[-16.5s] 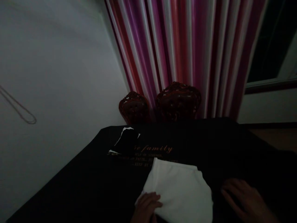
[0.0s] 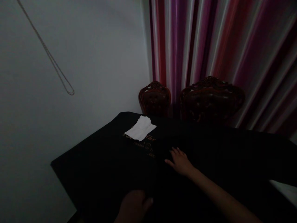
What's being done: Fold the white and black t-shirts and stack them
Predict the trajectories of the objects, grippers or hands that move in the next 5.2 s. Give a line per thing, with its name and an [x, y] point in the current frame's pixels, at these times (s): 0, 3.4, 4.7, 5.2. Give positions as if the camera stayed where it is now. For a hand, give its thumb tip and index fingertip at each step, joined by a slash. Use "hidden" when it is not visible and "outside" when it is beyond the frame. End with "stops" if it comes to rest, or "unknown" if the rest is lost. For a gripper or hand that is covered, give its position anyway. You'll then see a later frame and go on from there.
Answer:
black t-shirt with Chanel logo: [179, 183] [224, 192] hidden hidden
left hand: [149, 187]/[145, 192] [221, 183]/[209, 169] [137, 140]/[137, 136] [142, 137]/[145, 134]
right hand: [166, 162]/[170, 152] outside/[266, 208] unknown

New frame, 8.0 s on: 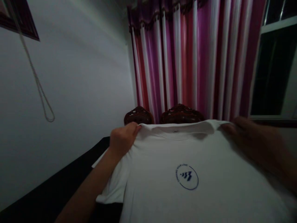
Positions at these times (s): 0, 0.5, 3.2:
white t-shirt with blue round logo: [190, 180] [182, 195] [163, 206]
left hand: [140, 128]/[135, 129] [151, 167]/[151, 159] [126, 218]/[126, 220]
right hand: [216, 132]/[220, 136] [200, 172]/[197, 166] [153, 164]/[151, 164]

